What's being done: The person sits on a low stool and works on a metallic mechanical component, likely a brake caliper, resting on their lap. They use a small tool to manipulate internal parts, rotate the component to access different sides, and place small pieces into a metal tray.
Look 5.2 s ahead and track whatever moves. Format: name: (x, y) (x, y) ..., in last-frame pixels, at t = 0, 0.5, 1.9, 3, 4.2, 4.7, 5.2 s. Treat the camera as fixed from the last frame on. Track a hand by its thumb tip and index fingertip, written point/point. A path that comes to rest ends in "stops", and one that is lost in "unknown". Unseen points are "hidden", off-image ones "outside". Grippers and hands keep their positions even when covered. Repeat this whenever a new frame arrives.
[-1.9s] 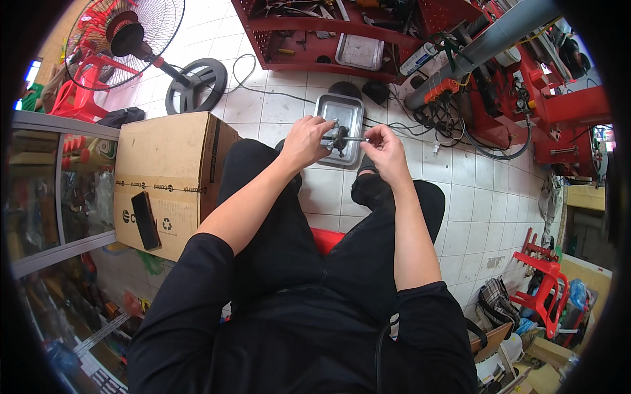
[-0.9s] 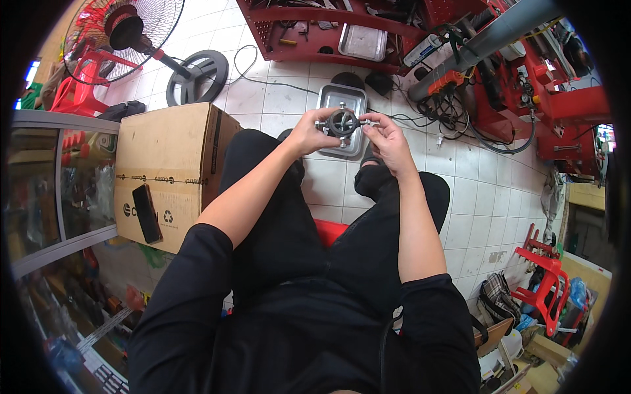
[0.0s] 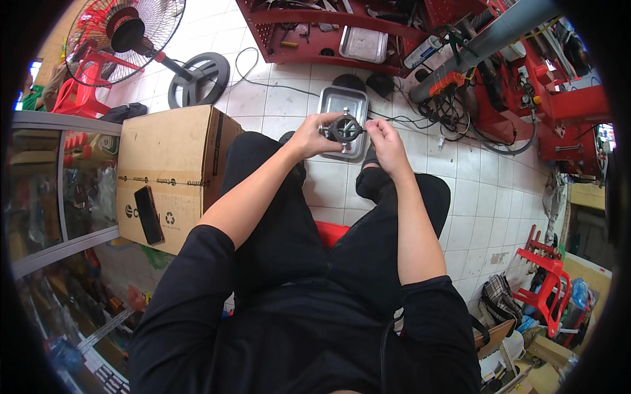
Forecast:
dark metal ring assembly with protruding bolts: (344, 129) (342, 125) (343, 129) (343, 129) (363, 124) (367, 124) (369, 124)
left hand: (342, 148)/(349, 121) (340, 146)/(346, 119) (339, 145)/(348, 123) (340, 146)/(347, 124) (344, 130)/(344, 119) (344, 146)/(342, 135) (346, 140)/(347, 128)
right hand: (367, 130)/(366, 129) (367, 128)/(364, 138) (369, 125)/(364, 132) (370, 130)/(367, 120) (375, 119)/(380, 128) (378, 118)/(384, 128) (382, 118)/(385, 128)

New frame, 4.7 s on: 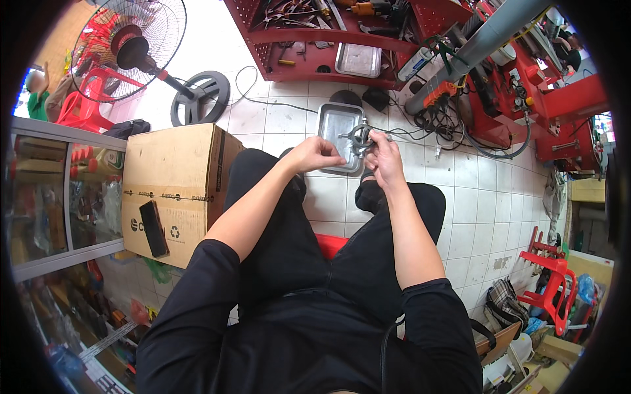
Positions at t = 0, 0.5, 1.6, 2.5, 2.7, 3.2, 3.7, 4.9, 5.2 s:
left hand: (341, 160)/(339, 150) (343, 154)/(343, 143) (339, 161)/(343, 138) (341, 161)/(340, 152) (337, 172)/(337, 163) (341, 156)/(341, 142) (337, 169)/(339, 156) (337, 141)/(336, 140) (338, 138)/(335, 146)

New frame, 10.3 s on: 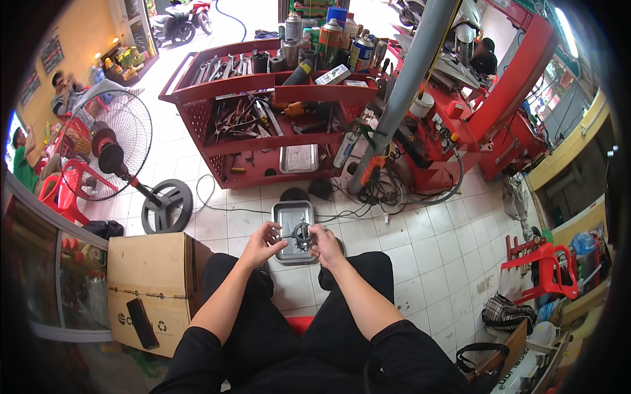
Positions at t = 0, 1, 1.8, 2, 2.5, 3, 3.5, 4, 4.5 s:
dark metal ring assembly with protruding bolts: (304, 235) (302, 234) (305, 230) (302, 233) (302, 234) (304, 234) (303, 231) (304, 233) (282, 249)
left hand: (281, 236)/(279, 237) (279, 232)/(278, 245) (282, 233)/(280, 237) (276, 230)/(278, 243) (279, 230)/(280, 248) (282, 232)/(279, 240) (283, 237)/(279, 236) (280, 228)/(283, 240) (291, 273)/(270, 245)
right hand: (310, 226)/(314, 235) (311, 225)/(312, 232) (313, 222)/(315, 229) (311, 224)/(313, 230) (311, 225)/(312, 232) (314, 224)/(312, 229) (311, 224)/(313, 231) (314, 224)/(314, 229) (295, 239)/(294, 244)

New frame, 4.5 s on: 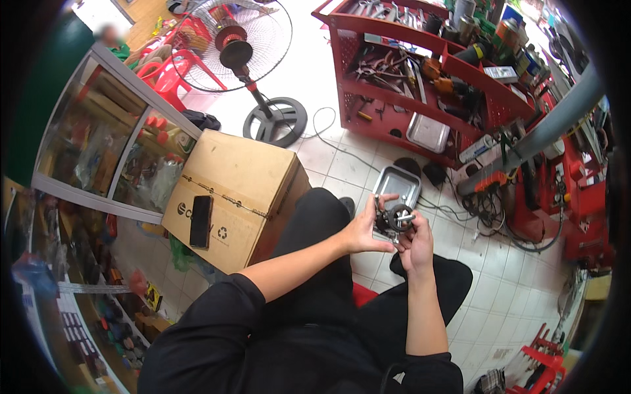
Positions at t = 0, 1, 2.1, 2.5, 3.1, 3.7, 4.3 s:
left hand: (393, 246)/(385, 208) (386, 233)/(390, 209) stops
right hand: (414, 214)/(409, 218) (415, 217)/(411, 231) (426, 212)/(416, 221) (412, 218)/(415, 221) (421, 214)/(423, 214) (412, 221)/(417, 218) (415, 214)/(417, 216)

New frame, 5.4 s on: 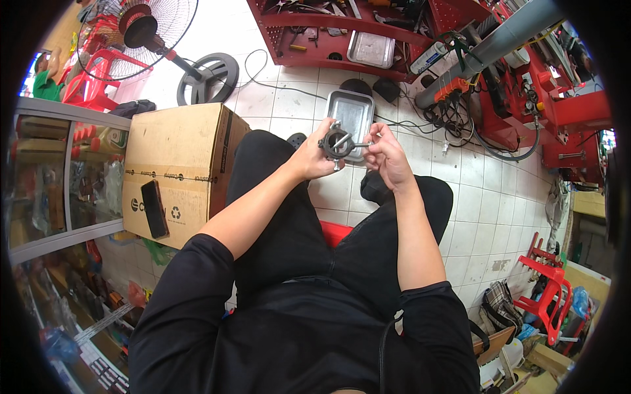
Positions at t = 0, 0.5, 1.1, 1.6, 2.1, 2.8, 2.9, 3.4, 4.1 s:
right hand: (372, 133)/(373, 132) (368, 138)/(370, 136) (374, 129)/(374, 134) (373, 129)/(375, 132) (373, 132)/(373, 134) (369, 138)/(369, 133) (370, 136)/(371, 130) (367, 126)/(367, 148) (368, 131)/(368, 142)

